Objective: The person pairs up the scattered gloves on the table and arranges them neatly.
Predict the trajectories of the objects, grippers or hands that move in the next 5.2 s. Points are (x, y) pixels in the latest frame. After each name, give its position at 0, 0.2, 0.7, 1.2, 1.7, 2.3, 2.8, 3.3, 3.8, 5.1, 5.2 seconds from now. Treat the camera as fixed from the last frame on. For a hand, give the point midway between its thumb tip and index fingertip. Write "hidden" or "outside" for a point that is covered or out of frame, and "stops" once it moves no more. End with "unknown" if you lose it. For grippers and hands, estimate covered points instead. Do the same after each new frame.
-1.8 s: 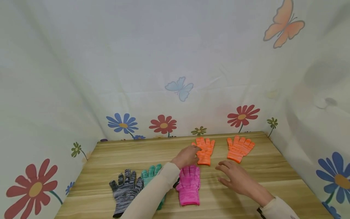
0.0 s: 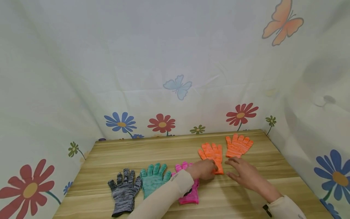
orange knit glove: (213, 158) (215, 159) (218, 164) (219, 170) (219, 173) (219, 173) (218, 173) (218, 174) (220, 176) stops
left hand: (211, 172) (213, 174) (216, 182) (219, 189) (220, 194) (220, 195) (217, 193) (218, 194) (219, 201) stops
right hand: (220, 167) (221, 166) (223, 167) (222, 169) (220, 170) (216, 169) (214, 168) (214, 169) (218, 164) (228, 145) (228, 144)

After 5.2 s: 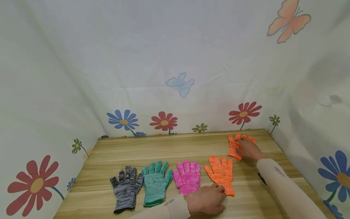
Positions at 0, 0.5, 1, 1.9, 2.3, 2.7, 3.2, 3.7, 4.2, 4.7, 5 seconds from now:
orange knit glove: (238, 147) (238, 147) (238, 147) (237, 147) (230, 153) (223, 162) (221, 169) (222, 168) stops
right hand: (230, 143) (229, 144) (230, 145) (231, 142) (224, 149) (218, 156) (217, 168) (218, 181) (217, 184) (218, 176) (222, 164)

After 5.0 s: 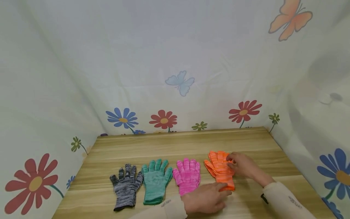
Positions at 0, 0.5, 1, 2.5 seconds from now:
left hand: (224, 197) (222, 199) (222, 201) (221, 205)
right hand: (222, 162) (222, 154) (223, 151) (209, 169)

